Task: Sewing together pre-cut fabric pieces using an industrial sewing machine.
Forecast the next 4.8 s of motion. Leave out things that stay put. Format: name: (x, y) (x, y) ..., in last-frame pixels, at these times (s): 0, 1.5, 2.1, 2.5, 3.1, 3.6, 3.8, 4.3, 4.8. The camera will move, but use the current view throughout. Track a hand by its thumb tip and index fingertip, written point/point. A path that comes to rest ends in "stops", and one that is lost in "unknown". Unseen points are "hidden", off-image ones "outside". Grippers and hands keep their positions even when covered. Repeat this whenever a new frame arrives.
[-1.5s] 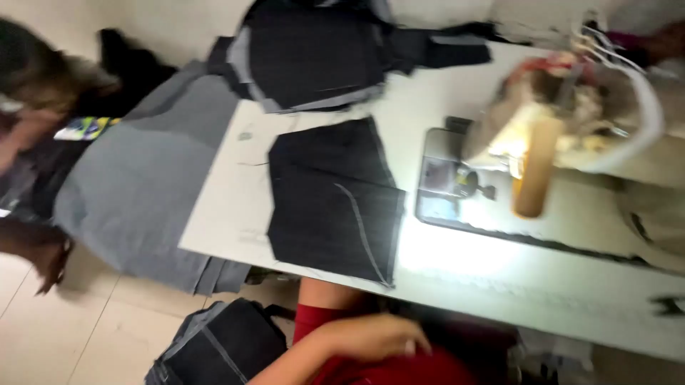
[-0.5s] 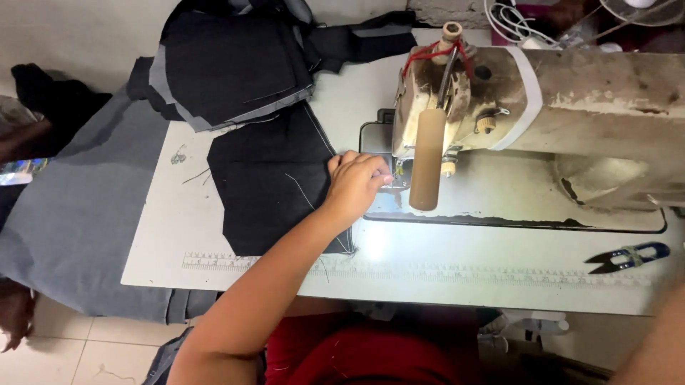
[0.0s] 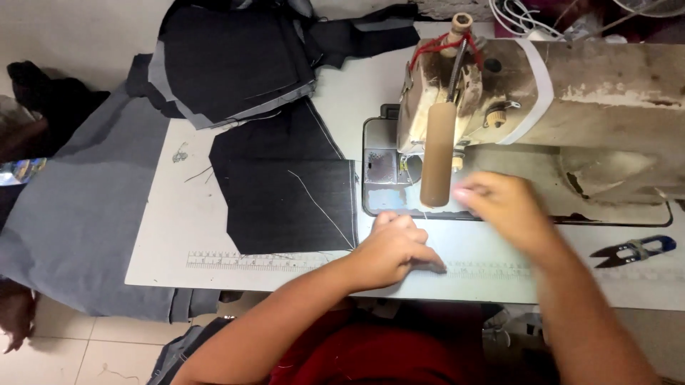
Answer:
dark denim pocket piece: (291, 205) (291, 205) (291, 205) (291, 205) (291, 205) (291, 205) (333, 329) (336, 331) (364, 261)
dark denim pocket piece: (274, 137) (287, 160) stops
white sewing thread: (425, 217) (421, 188) (421, 197) (413, 176) (415, 241) (413, 346) (449, 329) (523, 265) (455, 228)
left hand: (424, 260)/(438, 268) (356, 196)/(350, 171) (419, 200)/(418, 203) (432, 211)/(427, 215) (390, 217)/(400, 207) (376, 353)/(384, 353) (335, 349)/(330, 319) (321, 321)/(321, 327) (344, 237)/(338, 226)
right hand: (443, 191)/(451, 188) (423, 195)/(425, 193) (423, 199)/(424, 211) (405, 171)/(412, 166) (405, 272)/(407, 275) (439, 294)/(419, 268) (489, 298)/(485, 274) (554, 271)/(543, 259) (510, 245)/(506, 229)

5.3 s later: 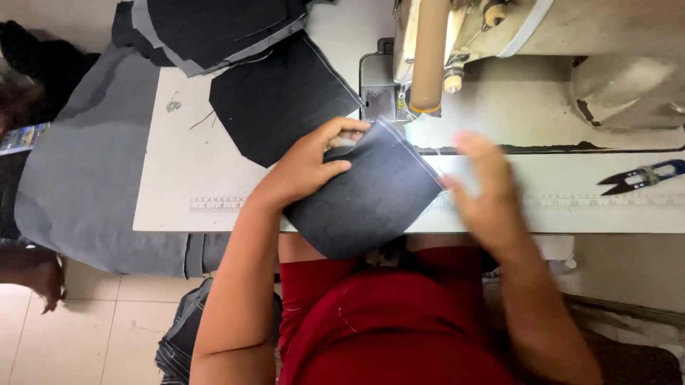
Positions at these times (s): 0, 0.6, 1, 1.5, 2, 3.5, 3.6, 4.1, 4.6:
dark denim pocket piece: (365, 192) (393, 159) (407, 133) (398, 125) (399, 125) (397, 130) (398, 133) (401, 119) (397, 96)
white sewing thread: hidden hidden hidden hidden (414, 106) (399, 141) (410, 131) (416, 125) hidden
left hand: (350, 165)/(364, 119) (387, 165)/(392, 135) (376, 137)/(397, 121) (386, 134)/(398, 114) (390, 139)/(404, 128) (393, 140)/(398, 136) (394, 139)/(398, 136) (391, 145)/(404, 131) (386, 145)/(403, 131)
right hand: (452, 175)/(460, 146) (413, 208)/(408, 191) (398, 214)/(391, 197) (433, 225)/(403, 199) (438, 165)/(425, 157) (422, 169)/(404, 173) (464, 158)/(442, 151) (434, 214)/(407, 197) (436, 198)/(406, 175)

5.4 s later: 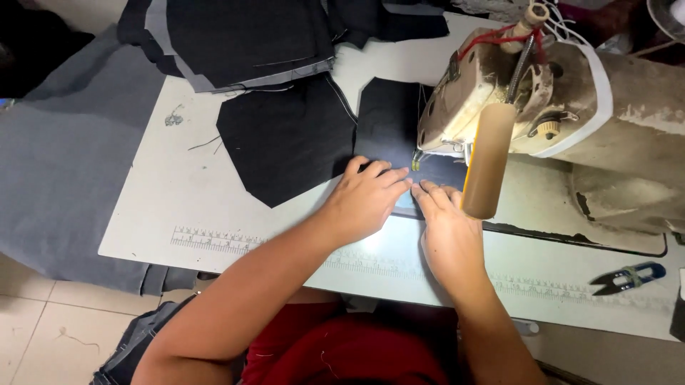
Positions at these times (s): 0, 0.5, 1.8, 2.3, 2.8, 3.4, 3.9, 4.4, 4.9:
dark denim pocket piece: (405, 134) (416, 105) (416, 105) (416, 105) (416, 105) (416, 105) (416, 105) (416, 105) (299, 320)
dark denim pocket piece: (287, 137) (290, 138) (415, 244) (419, 225) (420, 192) (416, 154) (400, 113) (389, 115) (411, 237)
left hand: (395, 198)/(405, 190) (324, 155)/(321, 130) (408, 228)/(421, 197) (411, 210)/(423, 179) (405, 210)/(418, 193) (403, 205)/(412, 194) (392, 164)/(405, 167) (405, 129)/(411, 103) (388, 242)/(398, 213)
right hand: (439, 220)/(415, 194) (444, 234)/(422, 216) (410, 300)/(408, 280) (414, 287)/(410, 269) (436, 274)/(414, 245) (440, 230)/(418, 201) (459, 259)/(436, 217) (463, 247)/(445, 218) (415, 275)/(417, 265)

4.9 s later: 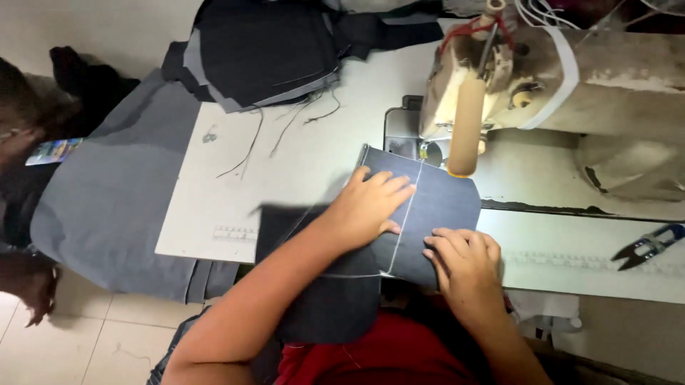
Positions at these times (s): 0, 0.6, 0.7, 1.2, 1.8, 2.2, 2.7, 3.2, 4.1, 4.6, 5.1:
dark denim pocket piece: (321, 291) (354, 277) (354, 277) (397, 260) (422, 236) (420, 229) (425, 211) (426, 200) stops
dark denim pocket piece: (417, 216) (426, 206) (425, 205) (422, 170) (413, 129) (404, 98) stops
blue-handled thread snips: (649, 246) (649, 246) (649, 246) (649, 246) (649, 246) (649, 246) (649, 246) (638, 241) (447, 255) (599, 208) (599, 208)
white sewing thread: hidden hidden hidden hidden (407, 253) (407, 253) (407, 253) (385, 219) (388, 281) hidden hidden
left hand: (400, 227)/(407, 199) (415, 212)/(420, 177) (416, 212)/(421, 176) (410, 212)/(422, 186) (410, 194)/(421, 174) (420, 200)/(426, 177) (408, 181)/(419, 165) (411, 274)/(410, 279) (435, 360)/(438, 368) (249, 236)/(267, 196) (412, 204)/(421, 185)
right hand: (427, 253)/(427, 244) (452, 282)/(423, 245) (452, 283)/(422, 250) (452, 255)/(424, 226) (449, 197)/(430, 178) (448, 221)/(432, 196) (618, 260)/(595, 209) (647, 248)/(654, 235) (461, 260)/(478, 272) (495, 247)/(482, 224) (446, 268)/(420, 250)

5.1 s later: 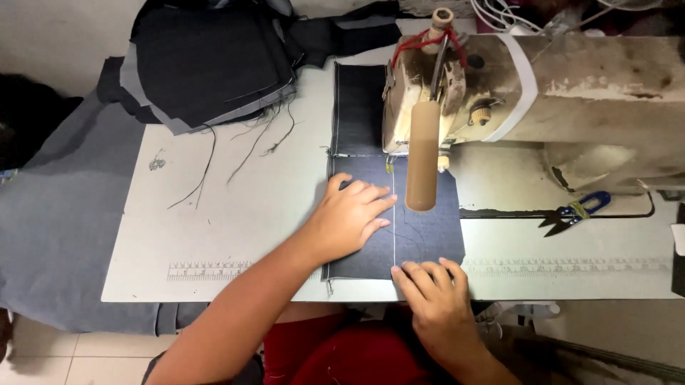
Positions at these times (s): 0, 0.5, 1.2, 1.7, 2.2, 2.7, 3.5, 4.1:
dark denim pocket piece: (394, 219) (393, 191) (371, 155) (369, 129) (355, 126) (342, 145) (332, 155) (342, 254)
dark denim pocket piece: (362, 109) (362, 109) (362, 109) (362, 109) (362, 109) (362, 109) (362, 109) (316, 164)
blue-handled thread snips: (576, 213) (576, 213) (576, 213) (555, 217) (493, 212) (429, 206) (407, 175) (356, 210)
left hand: (386, 221)/(393, 200) (384, 219)/(391, 199) (365, 203)/(378, 197) (359, 175)/(383, 165) (378, 162)/(374, 136) (384, 164)/(360, 151) (340, 202)/(348, 192) (337, 234)/(329, 192)
right hand: (426, 289)/(397, 272) (421, 258)/(397, 240) (443, 232)/(410, 212) (579, 232)/(556, 194) (537, 204)/(541, 200) (432, 218)/(453, 224) (411, 188)/(426, 196) (377, 215)/(382, 216)

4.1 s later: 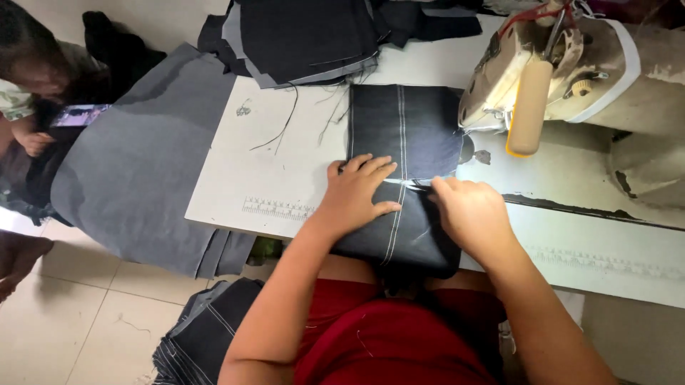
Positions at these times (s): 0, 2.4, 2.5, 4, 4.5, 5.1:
blue-handled thread snips: (421, 186) (625, 199) stops
grey-backed denim pocket piece: hidden (308, 26) (308, 26) (318, 29) (384, 202) (411, 214)
grey-backed denim pocket piece: hidden hidden hidden (281, 18) (282, 68) (282, 68)
left hand: (396, 208)/(393, 168) (274, 149)/(287, 126) (307, 97)/(325, 74) (362, 35)/(369, 24) (425, 159)/(412, 153) (442, 159)/(434, 158)
right hand: (437, 195)/(442, 198) (604, 210)/(624, 200) (583, 222)/(598, 207) (510, 211)/(529, 183) (423, 220)/(423, 186) (461, 215)/(463, 190)

